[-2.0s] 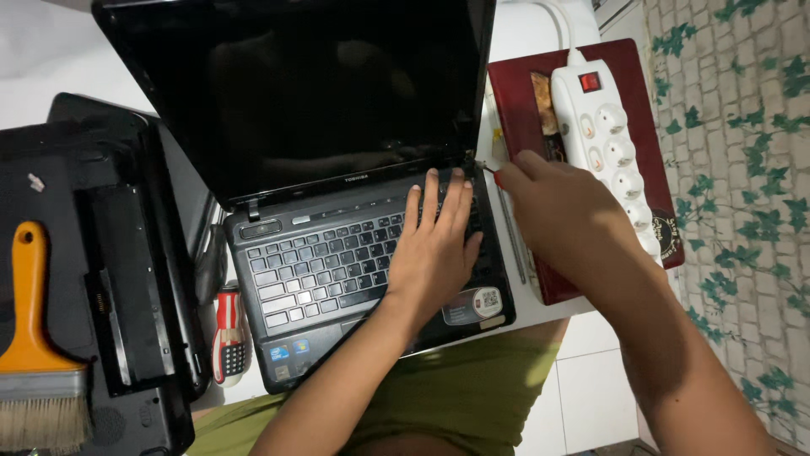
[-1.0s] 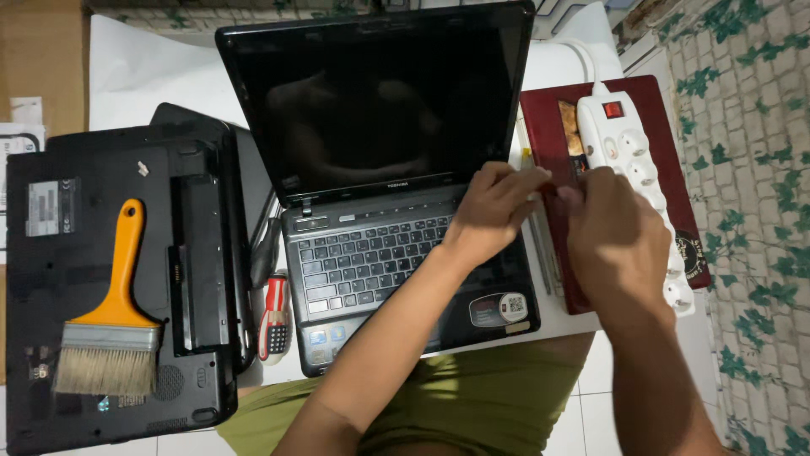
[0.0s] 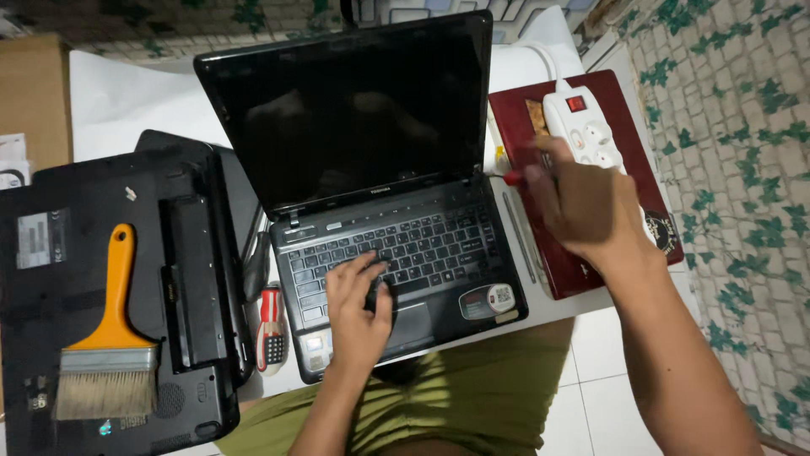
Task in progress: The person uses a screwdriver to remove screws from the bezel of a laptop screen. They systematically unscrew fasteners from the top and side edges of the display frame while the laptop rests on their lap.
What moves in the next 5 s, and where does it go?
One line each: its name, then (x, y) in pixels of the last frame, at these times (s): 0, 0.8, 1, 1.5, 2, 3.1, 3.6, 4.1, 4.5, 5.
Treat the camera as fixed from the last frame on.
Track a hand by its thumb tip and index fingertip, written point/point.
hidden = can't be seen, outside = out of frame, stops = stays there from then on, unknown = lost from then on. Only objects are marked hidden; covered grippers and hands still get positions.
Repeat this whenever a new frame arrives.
red and black screwdriver: (516, 179) (511, 178) (512, 174) (510, 173) (512, 172) (546, 179) (542, 276) (507, 292) (489, 296) (476, 295)
left hand: (384, 283)/(388, 262) (393, 282)/(397, 267) (394, 282)/(398, 269) (393, 284)/(399, 270) (395, 283)/(398, 268) (391, 281)/(396, 267) (391, 258)/(401, 233) (400, 273)/(402, 263) (409, 291)/(409, 285) (404, 283)/(404, 275)
right hand: (528, 179)/(528, 162) (521, 177)/(525, 162) (501, 191)/(515, 169) (512, 172)/(509, 149) (520, 164)/(523, 142) (571, 195)/(581, 179) (568, 288)/(588, 277) (534, 308)/(547, 288) (517, 312)/(528, 292) (505, 311)/(513, 295)

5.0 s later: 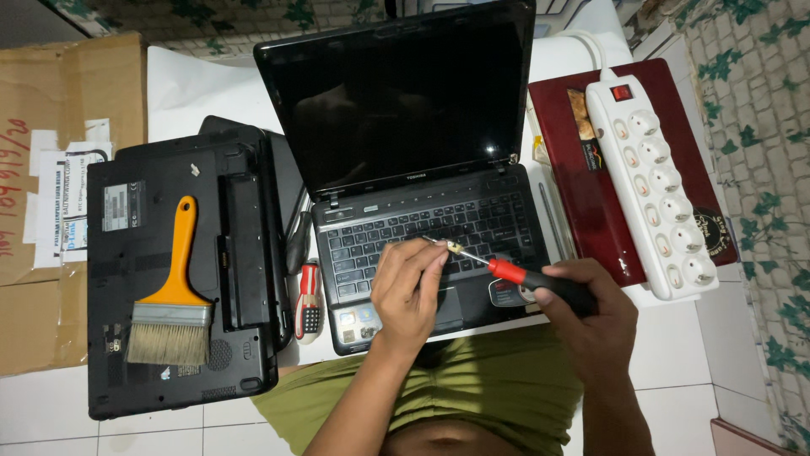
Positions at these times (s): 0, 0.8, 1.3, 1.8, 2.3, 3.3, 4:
red and black screwdriver: (513, 272) (462, 243) (356, 214) (339, 212) (326, 211) (314, 209) (319, 206)
left hand: (443, 253)/(443, 245) (303, 225)/(289, 202) (307, 230)/(286, 202) (308, 230)/(287, 204) (310, 230)/(288, 203) (307, 232)/(292, 204) (316, 265)/(301, 235)
right hand: (542, 289)/(551, 274) (491, 259)/(499, 243) (370, 229)/(388, 210) (354, 227)/(367, 205) (336, 225)/(344, 205) (320, 228)/(325, 210) (322, 217)/(326, 204)

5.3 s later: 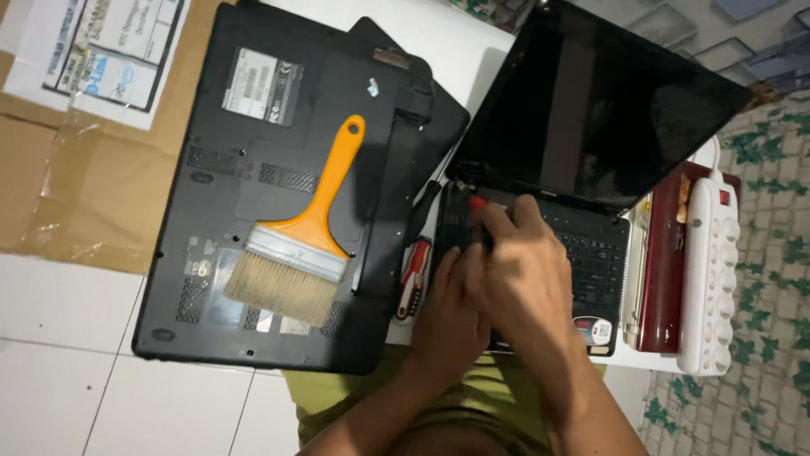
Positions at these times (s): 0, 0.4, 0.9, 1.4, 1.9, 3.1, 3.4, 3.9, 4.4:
red and black screwdriver: (477, 205) (470, 209) (468, 219) (486, 228) (478, 221) (488, 216) (494, 214) (501, 212) (497, 218)
left hand: (490, 297)/(477, 252) (491, 281)/(475, 251) (490, 248)/(468, 236) (501, 249)/(482, 232) (494, 242)/(465, 236) (496, 263)/(467, 250) (502, 262)/(477, 243) (510, 267)/(484, 246) (474, 247)/(457, 228)
right hand: (476, 240)/(475, 214) (452, 231)/(468, 181) (462, 267)/(477, 229) (477, 236)/(483, 211) (475, 227)/(479, 206) (455, 244)/(473, 221) (458, 242)/(484, 218) (463, 242)/(475, 218) (474, 246)/(488, 228)

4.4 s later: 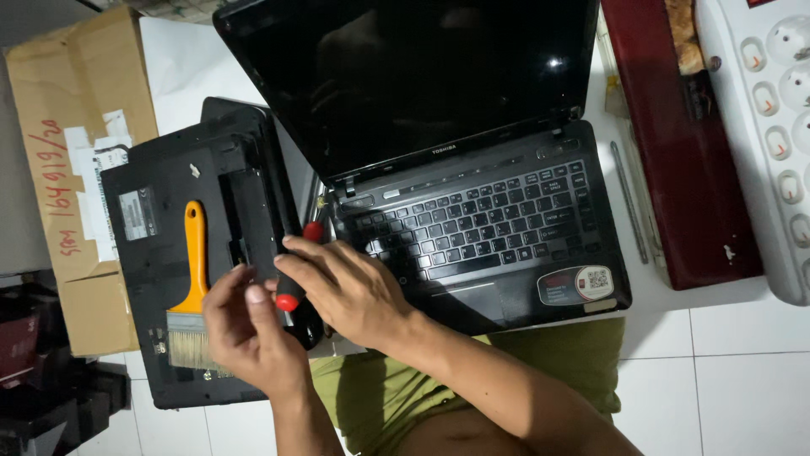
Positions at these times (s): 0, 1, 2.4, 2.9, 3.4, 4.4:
left hand: (252, 290)/(244, 275) (289, 294)/(282, 279) (273, 291)/(274, 273) (278, 286)/(278, 267) (279, 283)/(279, 267) (279, 278)/(264, 277)
right hand: (300, 272)/(282, 258) (298, 272)/(287, 252) (291, 268)/(277, 247) (289, 265)/(281, 242) stops

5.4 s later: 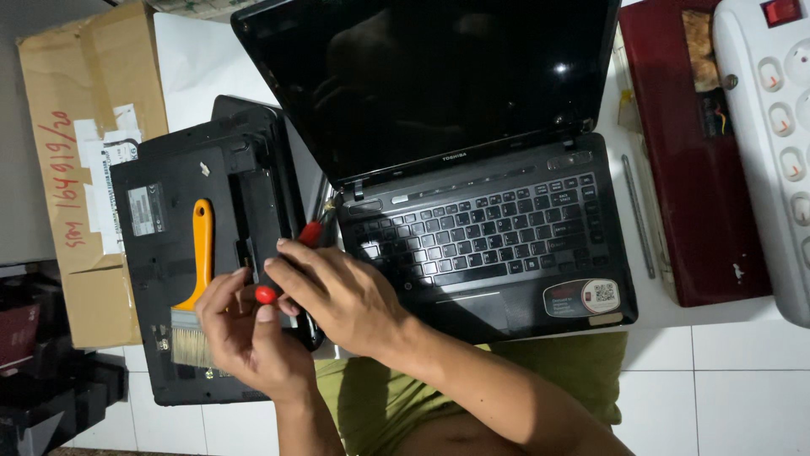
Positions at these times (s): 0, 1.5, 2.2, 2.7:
red and black screwdriver: (308, 238) (512, 274) (516, 296) (500, 302)
left hand: (262, 302)/(245, 278) (366, 295)/(372, 284) (394, 310)/(391, 306) (407, 331)/(405, 326)
right hand: (290, 278)/(274, 262) (581, 303)/(591, 260) (584, 324)/(600, 275) (563, 332)/(585, 287)

